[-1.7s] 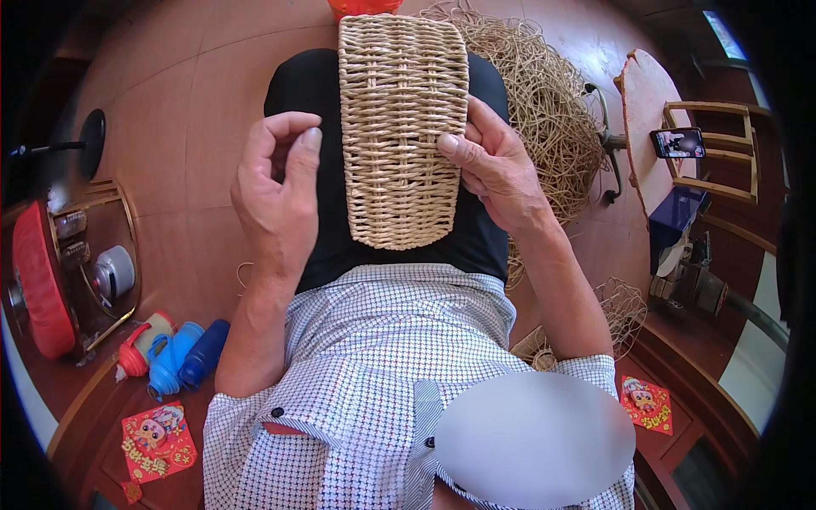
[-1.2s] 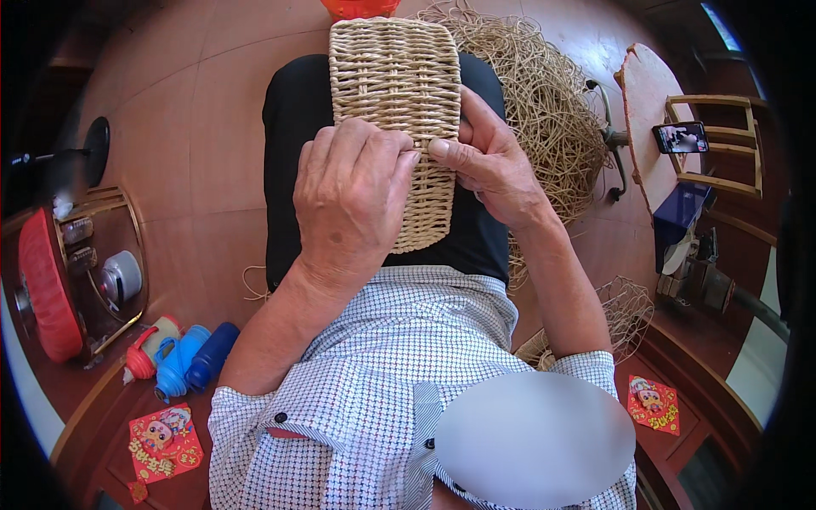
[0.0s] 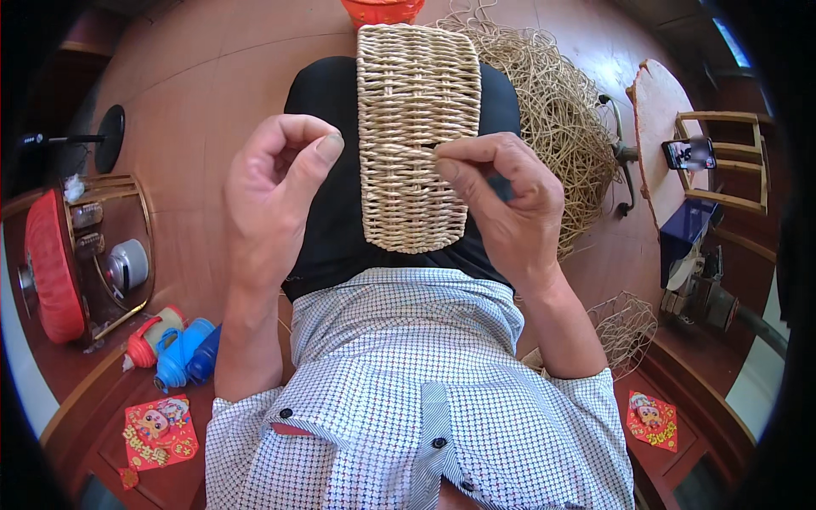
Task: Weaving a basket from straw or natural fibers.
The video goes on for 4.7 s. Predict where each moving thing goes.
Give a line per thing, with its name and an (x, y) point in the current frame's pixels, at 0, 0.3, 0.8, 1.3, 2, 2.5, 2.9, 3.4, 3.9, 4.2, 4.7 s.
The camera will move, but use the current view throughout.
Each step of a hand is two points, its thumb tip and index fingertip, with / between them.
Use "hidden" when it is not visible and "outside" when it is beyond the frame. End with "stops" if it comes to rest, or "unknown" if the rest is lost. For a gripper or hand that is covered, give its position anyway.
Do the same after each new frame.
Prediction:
woven straw basket: (417, 135) (417, 135) (419, 134) (419, 133) (417, 131) (419, 126) (419, 110) (421, 108) (418, 133) stops
long twisted straw strand: (405, 148) (412, 146) (419, 148) (414, 153) (409, 152) (406, 155) (387, 153) (377, 156) (427, 128) (258, 181) (319, 165)
left hand: (332, 140)/(330, 139) (357, 159)/(356, 147) (378, 172)/(388, 151) (379, 174)/(389, 156) (376, 159)/(362, 100) (377, 161)/(374, 107) (378, 166)/(376, 107) (379, 167)/(375, 109) (365, 184)/(363, 175) (130, 186)/(132, 179) (287, 154)/(297, 153)
right hand: (445, 169)/(445, 153) (449, 162)/(453, 152) (449, 167)/(452, 155) (463, 173)/(451, 155) (434, 156)/(432, 146) (426, 162)/(431, 153) (405, 156)/(403, 144) (405, 155)/(404, 142) (531, 82)/(496, 87) (555, 155)/(548, 153) (483, 153)/(460, 148)

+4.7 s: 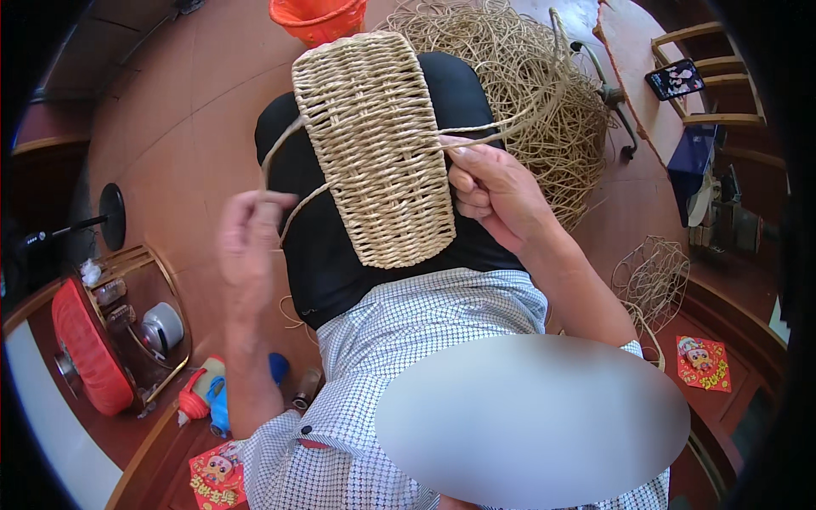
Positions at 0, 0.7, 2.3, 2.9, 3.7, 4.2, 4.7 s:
long twisted straw strand: (301, 204) (321, 182) (304, 198) (312, 173) (326, 160) (320, 178) (295, 167)
left hand: (270, 201)/(281, 196) (322, 193)/(332, 203) (278, 203)/(288, 212) (329, 187)/(339, 178) (343, 177)/(350, 168) (332, 175)/(309, 168) (342, 179)/(354, 167)
right hand: (456, 146)/(433, 147) (454, 137)/(450, 143) (444, 157)/(451, 131) (442, 149)/(453, 120) (458, 154)/(466, 135) (396, 196)/(374, 181) (390, 198)/(372, 180)

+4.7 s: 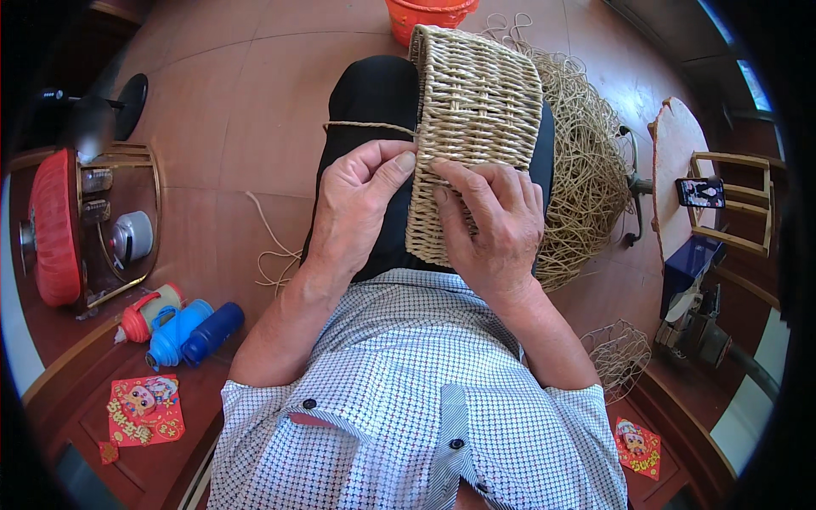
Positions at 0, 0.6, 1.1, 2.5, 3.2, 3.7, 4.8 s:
woven straw basket: (476, 138) (475, 142) (476, 143) (456, 124) (433, 105) (447, 113) (460, 149)
long twisted straw strand: (370, 125) (371, 133) (362, 134) (352, 131) (347, 120) (371, 129) (433, 211)
left hand: (411, 155)/(421, 150) (413, 173)/(427, 165) (417, 172)/(422, 144) (405, 172)/(398, 132) (384, 155)/(367, 117) (375, 160)/(362, 119) (68, 219)/(89, 170)
right hand: (448, 191)/(444, 167) (450, 205)/(444, 183) (454, 209)/(444, 187) (442, 202)/(443, 186) (411, 189)/(412, 156) (410, 192)/(416, 177) (659, 199)/(639, 228)

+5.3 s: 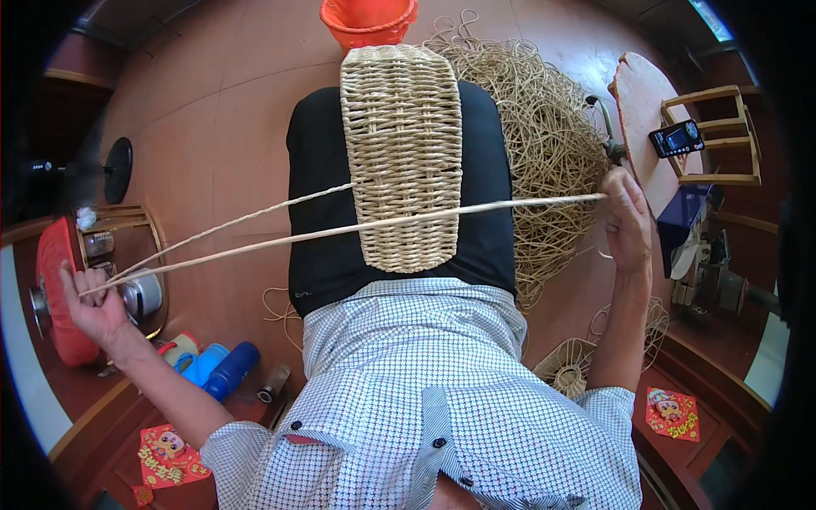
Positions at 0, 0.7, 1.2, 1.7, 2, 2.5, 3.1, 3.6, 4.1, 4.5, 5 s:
long twisted straw strand: (344, 229) (416, 236) (335, 199) (335, 210) (334, 208) (337, 199) (384, 182) (376, 185) (384, 191) (376, 186) (379, 185)
left hand: (62, 277)/(66, 264) (387, 254)/(392, 227) (281, 215)/(285, 217) (272, 220)/(275, 212) (278, 226)/(277, 216) (283, 228)/(283, 218) (339, 218)/(357, 203) (335, 204)/(340, 191) (349, 197)/(353, 187) (352, 194)/(349, 185) (354, 198)/(356, 195)
right hand: (616, 179)/(609, 189) (455, 217)/(450, 215) (443, 194)/(446, 150) (418, 183)/(416, 146) (418, 180)/(415, 145) (416, 184)/(412, 147) (421, 185)/(414, 145) (406, 188)/(404, 145) (415, 183)/(411, 146) (407, 183)/(409, 149) (405, 187)/(408, 151)

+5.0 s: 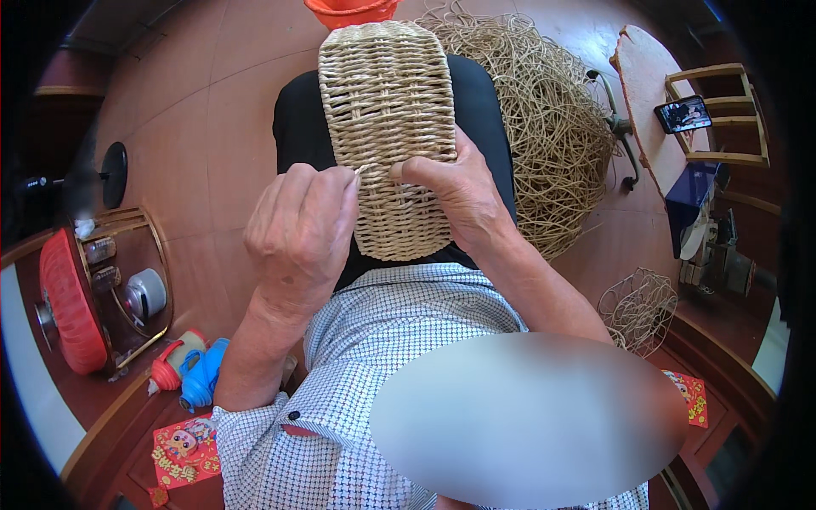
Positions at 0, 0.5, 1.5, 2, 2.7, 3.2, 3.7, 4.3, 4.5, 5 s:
woven straw basket: (391, 138) (388, 138) (390, 128) (391, 124) (386, 113) (375, 110) (388, 125) stops
long twisted straw strand: (370, 168) (385, 168) (399, 171) (404, 171) (425, 166) (414, 160) (437, 154) (434, 156) (435, 158) (449, 167)
left hand: (344, 183)/(344, 180) (368, 170)/(366, 166) (386, 158)/(386, 151) (394, 166)/(397, 155) (411, 165)/(423, 157) (400, 161)/(406, 150) (406, 169)/(424, 152) (410, 166)/(423, 153) (407, 170)/(428, 154) (407, 166)/(433, 148)
right hand: (398, 168)/(400, 130) (399, 169)/(401, 132) (407, 170)/(415, 119) (409, 174)/(417, 115) (434, 168)/(440, 122) (423, 161)/(415, 127) (453, 158)/(436, 127) stops

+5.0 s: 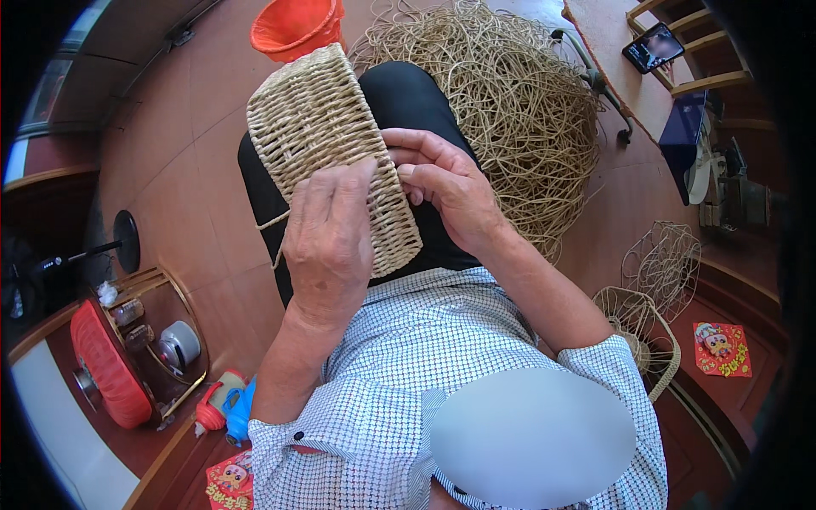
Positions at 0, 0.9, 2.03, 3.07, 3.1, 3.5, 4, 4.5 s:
woven straw basket: (330, 153) (334, 168) (334, 168) (342, 167) stops
long twisted straw strand: (400, 178) (483, 127) (474, 160) (415, 150) (413, 153) (404, 157) (405, 157) (401, 149)
left hand: (357, 190)/(372, 167) (271, 194)/(268, 180) (219, 219)/(239, 203) (306, 201)/(309, 188) (306, 199)/(308, 186) (309, 200)/(312, 188) stops
right hand: (405, 167)/(381, 139) (578, 103)/(569, 97) (592, 145)/(592, 128) (427, 153)/(414, 134) (415, 158)/(401, 141) (404, 165)/(394, 163) (411, 148)/(398, 166) (403, 150)/(396, 166)

